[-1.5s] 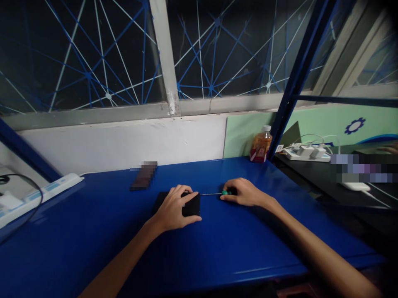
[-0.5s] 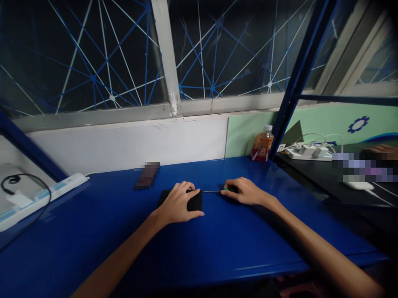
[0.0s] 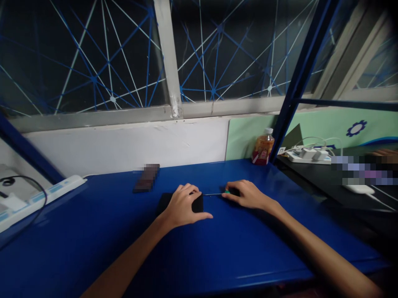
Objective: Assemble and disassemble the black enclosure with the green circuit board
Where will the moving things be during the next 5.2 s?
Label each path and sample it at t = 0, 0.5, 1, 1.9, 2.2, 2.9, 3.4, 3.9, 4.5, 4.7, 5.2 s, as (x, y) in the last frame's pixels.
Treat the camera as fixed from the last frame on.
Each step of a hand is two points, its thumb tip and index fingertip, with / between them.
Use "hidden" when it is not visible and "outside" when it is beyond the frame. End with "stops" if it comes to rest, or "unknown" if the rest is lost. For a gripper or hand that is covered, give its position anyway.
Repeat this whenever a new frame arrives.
green and black screwdriver: (226, 194) (228, 192) (236, 182) (227, 198) (228, 197) (226, 200) (231, 198) (234, 193) (229, 198) stops
black enclosure shell: (182, 204) (182, 206) (182, 206) (182, 200) (183, 200) (182, 201) (186, 199) (189, 197) (184, 201) stops
black plate with green circuit board: (182, 202) (182, 204) (182, 204) (182, 198) (183, 198) (182, 199) (186, 197) (189, 195) (184, 198) stops
left hand: (212, 219)/(204, 197) (215, 223)/(212, 200) (214, 220)/(213, 194) (205, 208)/(203, 187) (206, 209)/(204, 188) (207, 209)/(204, 190) (212, 205)/(208, 187) (215, 203)/(210, 186) (208, 207)/(206, 190) (208, 209)/(206, 190) (206, 208)/(208, 194)
right hand: (223, 196)/(227, 194) (227, 194)/(230, 193) (234, 185)/(239, 187) (226, 200)/(228, 205) (226, 204)/(231, 203) (223, 201)/(229, 200) (229, 205)/(234, 197) (232, 198)/(237, 197) (227, 207)/(231, 198) (225, 203)/(228, 199) (226, 209)/(231, 201)

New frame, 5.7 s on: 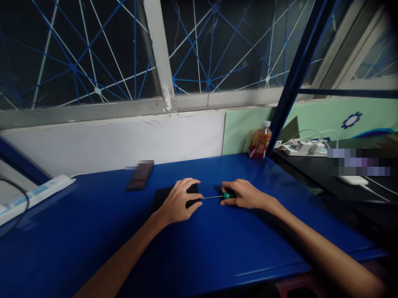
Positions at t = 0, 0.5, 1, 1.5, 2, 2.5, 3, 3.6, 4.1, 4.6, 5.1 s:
green and black screwdriver: (225, 196) (225, 196) (225, 195) (227, 193) (233, 181) (232, 181) (227, 181) (232, 183) stops
black enclosure shell: (177, 199) (178, 199) (176, 199) (177, 200) (178, 200) (180, 202) (174, 205) (171, 208) (173, 204) (182, 197) (183, 191)
black plate with green circuit board: (177, 196) (178, 196) (177, 196) (177, 197) (177, 197) (180, 196) (178, 196) (177, 197) (178, 200) (184, 195) (185, 199)
left hand: (200, 203)/(205, 200) (200, 203)/(204, 200) (202, 205)/(204, 199) (202, 196)/(204, 198) (203, 195)/(204, 183) (192, 204)/(191, 184) (175, 210)/(173, 192) (177, 213)/(170, 197) (175, 217)/(170, 200) (186, 208)/(179, 188) (191, 209)/(177, 192)
right hand: (221, 205)/(226, 197) (224, 203)/(228, 195) (222, 203)/(228, 194) (223, 200)/(231, 193) (229, 185)/(238, 183) (229, 183)/(236, 184) (221, 187)/(223, 175) (191, 212)/(191, 190) (195, 212)/(193, 193) (196, 205)/(197, 184) (195, 213)/(199, 188)

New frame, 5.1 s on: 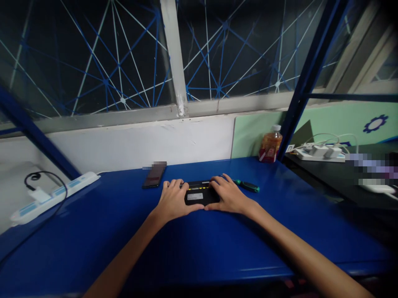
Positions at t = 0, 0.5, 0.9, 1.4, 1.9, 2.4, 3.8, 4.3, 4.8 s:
black plate with green circuit board: (197, 197) (197, 203) (197, 203) (196, 200) (196, 195) (196, 198) (206, 220) (205, 216) (203, 208)
left hand: (202, 207)/(188, 190) (190, 221)/(189, 194) (190, 218)/(190, 196) (187, 213)/(187, 198) (184, 196)/(186, 191) (183, 191)/(186, 184) (191, 209)/(195, 210) (189, 207)/(189, 211) (188, 199)/(189, 200)
right hand: (206, 210)/(209, 187) (209, 218)/(210, 193) (211, 216)/(211, 197) (210, 204)/(210, 197) (209, 197)/(207, 189) (208, 191)/(207, 188) (216, 206)/(230, 213) (217, 200)/(222, 204) (219, 186)/(221, 185)

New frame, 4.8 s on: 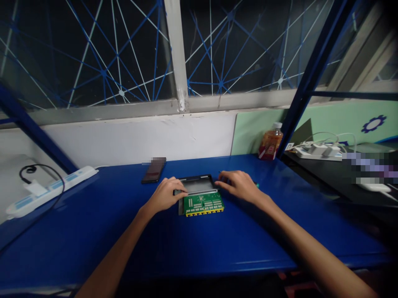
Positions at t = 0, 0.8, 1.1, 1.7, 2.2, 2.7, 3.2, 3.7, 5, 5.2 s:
green and black screwdriver: (247, 182) (227, 155) (217, 163) (215, 169) (215, 170) (215, 170) (214, 172) (215, 171) stops
left hand: (188, 194)/(188, 195) (209, 170)/(208, 159) (215, 181)/(217, 181) (215, 189)/(219, 190) (215, 189)/(218, 191) (215, 189)/(217, 191) (216, 189)/(216, 190) (214, 187)/(218, 189) stops
right hand: (218, 182)/(220, 181) (225, 157)/(230, 158) (215, 161)/(218, 160) (212, 168)/(218, 169) (212, 170)/(216, 171) (212, 173)/(215, 171) (207, 178)/(207, 169) (207, 176)/(208, 169) stops

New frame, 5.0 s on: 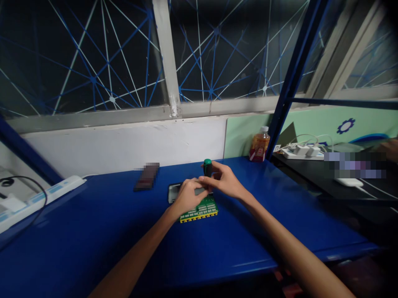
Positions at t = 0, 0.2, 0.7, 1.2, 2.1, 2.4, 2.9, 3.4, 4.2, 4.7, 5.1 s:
green and black screwdriver: (208, 174) (210, 175) (210, 174) (206, 176) (210, 174) (212, 171) (234, 157) (230, 160) (224, 166) (213, 172) (211, 175)
black plate with green circuit board: (198, 209) (198, 209) (198, 209) (198, 209) (198, 209) (198, 209) (198, 209) (198, 209) (200, 216) (200, 221) (199, 217)
left hand: (209, 190)/(212, 190) (208, 190)/(214, 190) (208, 190)/(212, 192) (209, 192)/(213, 193) (211, 191)/(212, 191) (208, 193)/(211, 192) (215, 188)/(219, 185) (204, 187)/(208, 185) (200, 201)/(201, 204) (199, 203)/(203, 207) (198, 196)/(202, 198)
right hand: (200, 179)/(202, 170) (201, 178)/(202, 171) (202, 177)/(202, 172) (200, 181)/(201, 176) (202, 176)/(202, 172) (205, 171)/(206, 170) (228, 152)/(227, 153) (223, 156)/(225, 159) (216, 162)/(219, 165) (207, 170)/(211, 173) (204, 174)/(210, 177)

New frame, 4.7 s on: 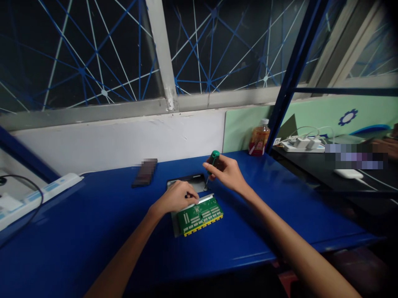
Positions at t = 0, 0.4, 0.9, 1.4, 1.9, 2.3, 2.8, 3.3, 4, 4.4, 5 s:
green and black screwdriver: (211, 167) (209, 170) (207, 171) (209, 167) (233, 151) (241, 149) (214, 167) (197, 184) (198, 184) (199, 184) (197, 188)
left hand: (197, 199)/(201, 202) (197, 191)/(201, 193) (197, 188)/(203, 190) (202, 191)/(204, 189) (215, 187)/(215, 187) (218, 187)/(220, 183) (194, 205)/(194, 199) (193, 200)/(193, 198) (193, 194)/(188, 193) (200, 206)/(199, 202) (199, 217)/(197, 209)
right hand: (205, 165)/(209, 168) (202, 170)/(208, 172) (201, 169)/(208, 173) (204, 164)/(207, 166) (227, 145)/(228, 150) (236, 142)/(238, 148) (206, 163)/(212, 168) (189, 188)/(198, 188) (190, 187)/(199, 186) (190, 187)/(199, 187) (190, 194)/(201, 192)

